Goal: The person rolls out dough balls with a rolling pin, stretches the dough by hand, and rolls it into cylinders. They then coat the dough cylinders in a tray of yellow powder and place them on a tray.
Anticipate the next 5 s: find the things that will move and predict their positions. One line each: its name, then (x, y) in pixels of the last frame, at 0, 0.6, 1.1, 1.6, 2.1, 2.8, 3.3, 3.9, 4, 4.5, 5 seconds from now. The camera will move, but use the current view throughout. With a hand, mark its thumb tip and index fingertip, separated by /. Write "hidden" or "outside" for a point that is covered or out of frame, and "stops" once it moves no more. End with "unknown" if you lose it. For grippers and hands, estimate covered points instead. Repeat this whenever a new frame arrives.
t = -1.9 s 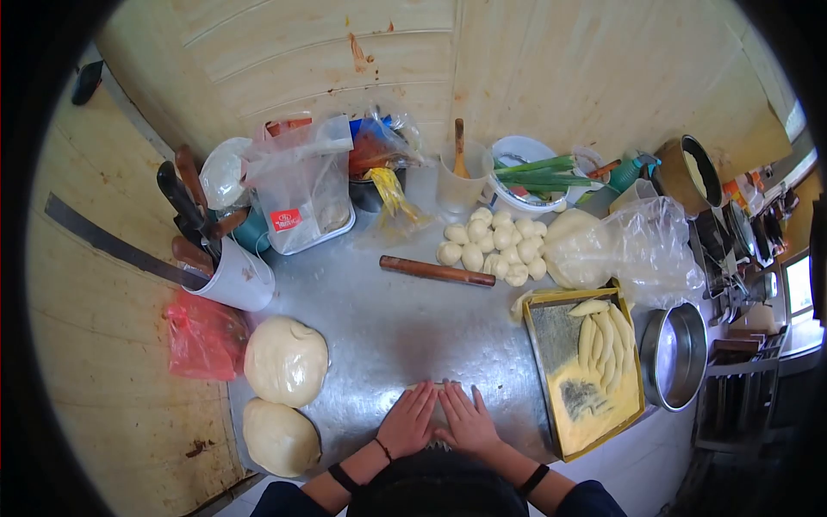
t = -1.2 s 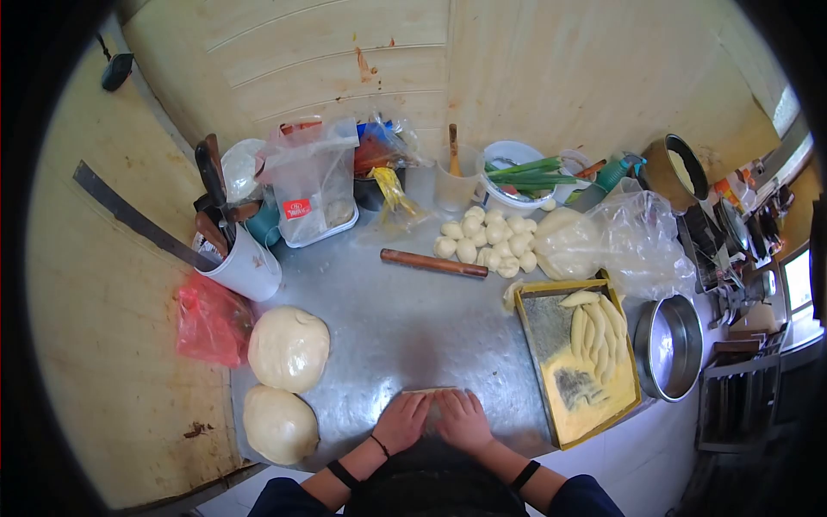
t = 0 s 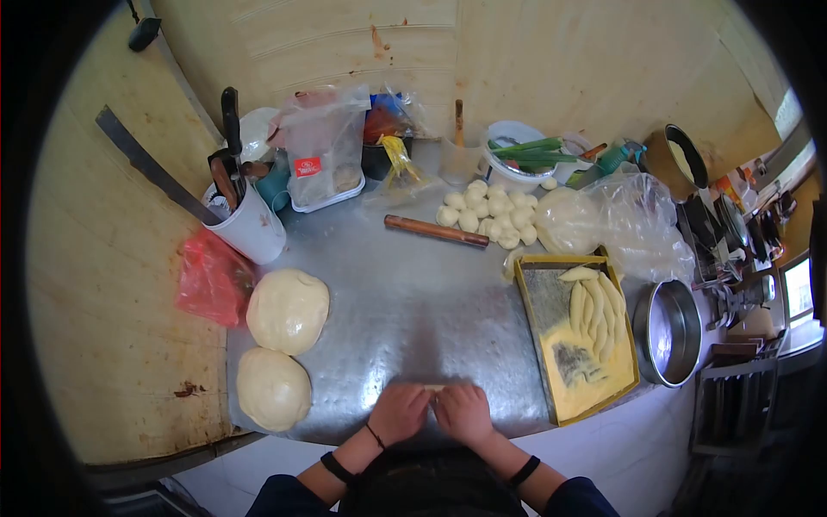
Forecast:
small piece of dough: (433, 389) (426, 415) hidden hidden hidden hidden (510, 404) (563, 379) (569, 376) (568, 367) (600, 324)
left hand: (423, 417)/(426, 390) (414, 421)/(418, 403) (435, 374)/(438, 345) (433, 388)/(433, 358) (446, 341)/(442, 310) (437, 363)/(431, 332) (408, 399)/(401, 372) stops
right hand: (435, 410)/(437, 387) (439, 422)/(435, 403) (422, 380)/(443, 347) (425, 392)/(439, 356) (435, 348)/(451, 317) (428, 381)/(435, 349) (522, 411)/(518, 390) (564, 385)/(573, 361) (558, 394)/(564, 370) (575, 374)/(582, 356) (601, 334)/(604, 319)

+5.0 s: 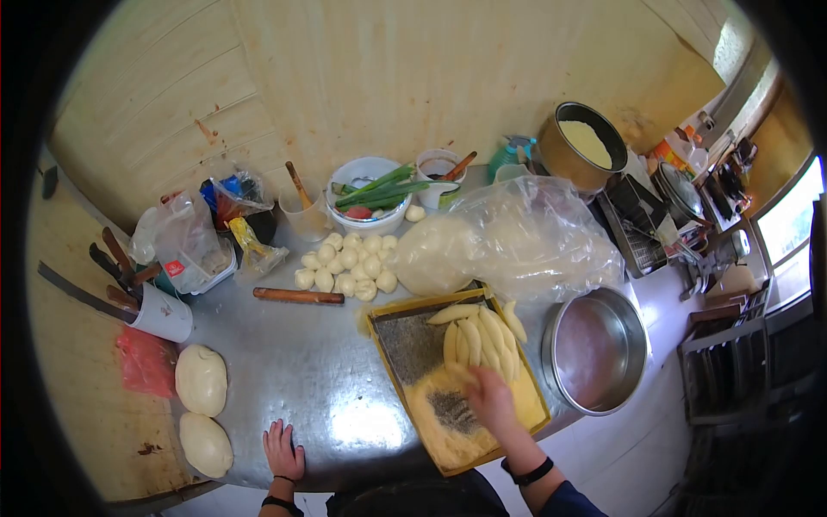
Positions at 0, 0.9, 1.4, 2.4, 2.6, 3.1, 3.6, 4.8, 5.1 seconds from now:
wooden rolling pin: (298, 296) (298, 296) (298, 296) (303, 330) (329, 367) (322, 391) (312, 399) (299, 383) (320, 384)
tapered dough cylinder: (514, 322) (531, 317) (430, 340) (422, 345) stops
small piece of dough: hidden hidden (295, 274) (275, 410) (274, 421) (273, 447) (268, 439) (280, 417) (292, 419)
left hand: (298, 449)/(288, 428) (301, 449)/(289, 429) (303, 298)/(295, 279) (291, 439)/(271, 412) (299, 424)/(294, 408) (279, 453)/(273, 441) (271, 449)/(270, 433) (260, 374)/(256, 354) (300, 456)/(296, 429)
right hand: (467, 386)/(470, 369) (523, 315)/(523, 301) (424, 340)/(422, 326) (328, 351)/(328, 335) (357, 400)/(355, 379) (348, 429)/(348, 411) (336, 436)/(336, 420) (316, 417)/(319, 405) (329, 421)/(336, 408)

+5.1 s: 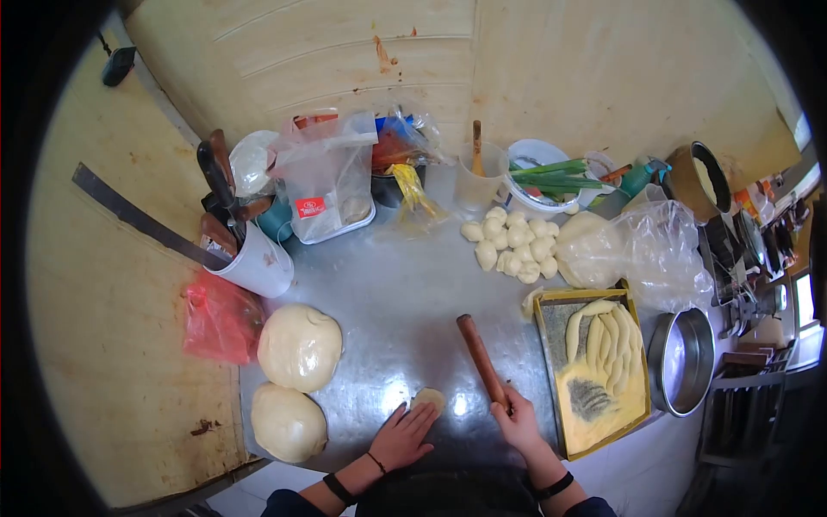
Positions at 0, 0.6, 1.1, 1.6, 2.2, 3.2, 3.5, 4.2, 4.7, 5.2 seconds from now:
wooden rolling pin: (485, 366) (430, 406) (427, 361) (424, 381) (427, 379) (421, 324) stops
small piece of dough: (429, 403) (429, 398) (426, 389) (425, 386) (428, 394) (425, 412) (434, 401) (444, 406) stops
left hand: (432, 444)/(434, 414) (415, 408)/(403, 375) (409, 356)/(407, 337) (402, 351)/(399, 320) (410, 384)/(397, 352) (438, 404)/(437, 400) (420, 398)/(421, 395) (420, 465)/(423, 444) (435, 468)/(438, 446) (413, 458)/(424, 442)
right hand: (490, 406)/(495, 392) (440, 414)/(448, 382) (441, 351)/(452, 327) (440, 348)/(451, 316) (438, 378)/(450, 343) (433, 418)/(440, 399) (443, 415)/(449, 407) (464, 456)/(465, 435) (453, 461)/(453, 438) (452, 347)/(450, 320)

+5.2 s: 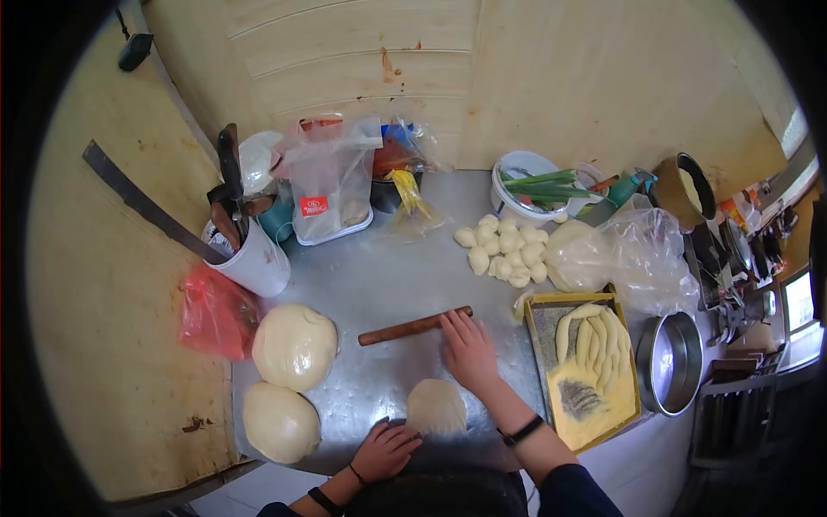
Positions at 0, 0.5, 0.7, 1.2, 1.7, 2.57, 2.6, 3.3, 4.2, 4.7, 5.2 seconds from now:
wooden rolling pin: (415, 326) (431, 429) (432, 415) (434, 424) (437, 344) (442, 275) stops
small piece of dough: (437, 407) (434, 404) (439, 397) (437, 424) (440, 391) (440, 392) (440, 393) (445, 379) (439, 402) (439, 413) (439, 442)
left hand: (407, 458)/(419, 441) (401, 418)/(398, 396) (422, 398)/(424, 380) (424, 462)/(434, 434) (441, 330)/(436, 300) (442, 331)/(446, 313) (442, 333)/(446, 316) (445, 401)/(445, 366) (436, 426)/(439, 410) (439, 438)/(444, 419) (436, 448)/(440, 421)
right hand: (447, 345)/(445, 318) (448, 432)/(455, 405) (445, 407)/(457, 386) (441, 470)/(441, 438) (438, 338)/(450, 303) (449, 334)/(453, 311) (448, 337)/(452, 314) (442, 404)/(452, 367) (441, 433)/(445, 409) (443, 441)/(444, 420) (440, 440)/(448, 414)

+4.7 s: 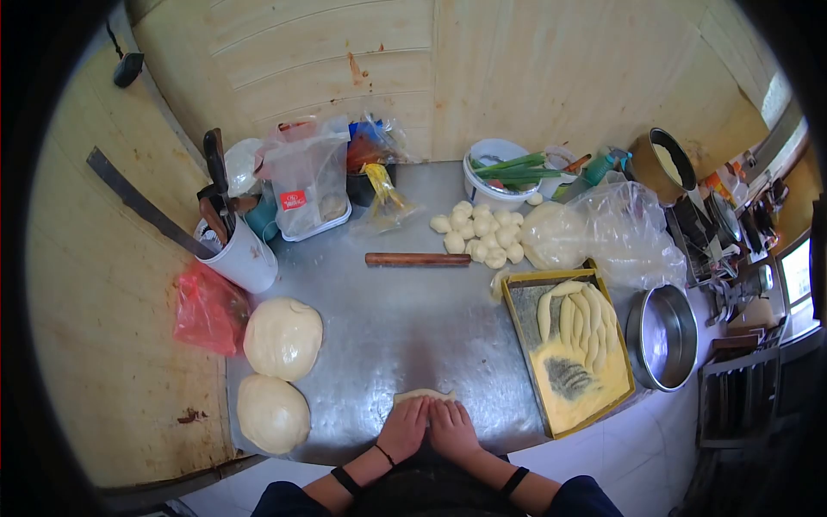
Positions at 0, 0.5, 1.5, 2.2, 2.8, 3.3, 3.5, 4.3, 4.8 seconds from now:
small piece of dough: (424, 396) (426, 425) hidden hidden (413, 394) (567, 382) (576, 374) (562, 368) (565, 331)
left hand: (424, 420)/(428, 400) (422, 431)/(424, 403) (424, 328)/(413, 303) (438, 397)/(435, 368) (393, 416)/(378, 387) (388, 416)/(374, 392) (390, 417)/(377, 393) (405, 394)/(396, 373) (505, 264)/(511, 260)
right hand: (430, 425)/(429, 403) (427, 422)/(432, 395) (421, 333)/(439, 305) (424, 409)/(440, 375) (420, 403)/(418, 385) (576, 384)/(582, 373) (578, 384)/(587, 372) (562, 374)/(560, 360) (586, 330)/(588, 321)

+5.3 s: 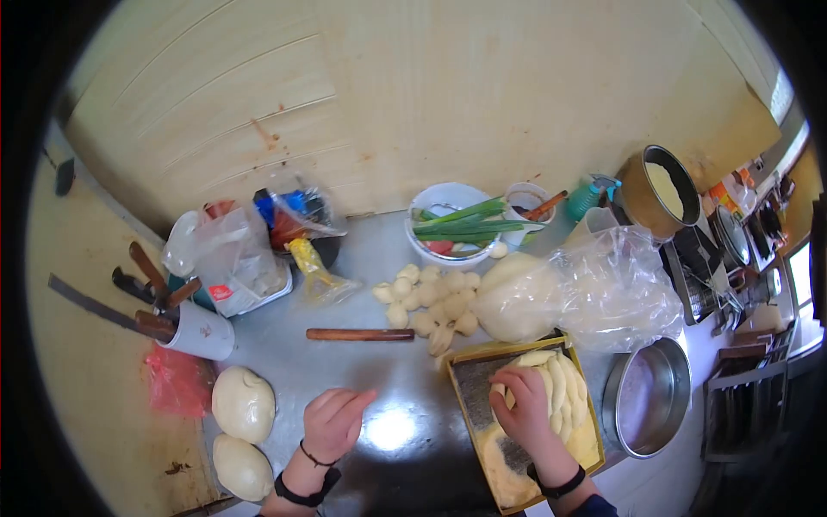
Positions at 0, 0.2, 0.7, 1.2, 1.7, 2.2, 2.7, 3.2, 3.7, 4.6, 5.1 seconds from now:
wooden rolling pin: (360, 335) (360, 335) (360, 335) (360, 335) (369, 374) (403, 434) (351, 451) (344, 425) (343, 415) (346, 421) (331, 394)
small piece of dough: (501, 392) (482, 390) (430, 382) hidden hidden hidden hidden hidden hidden hidden hidden
small dough ball: hidden hidden (338, 446) (331, 444) (337, 466) (342, 460) (355, 464) (343, 445) (343, 442) (345, 447) (351, 454)
left hand: (360, 407)/(374, 396) (351, 437)/(361, 426) (337, 456)/(339, 446) (364, 471)/(357, 449) (336, 460)/(333, 450) (348, 469)/(333, 442) (362, 488)/(357, 457) (323, 397)/(311, 373) (313, 401)/(311, 392) (327, 411)/(315, 386) (353, 441)/(368, 436)
right hand: (497, 391)/(498, 377) (437, 355)/(439, 339) (427, 391)/(427, 374) (368, 382)/(373, 358) (386, 399)/(387, 383) (419, 469)/(425, 456) (371, 466)/(368, 452) (348, 400)/(356, 367) (359, 407)/(364, 389) (349, 409)/(355, 375) (354, 379)/(356, 352)

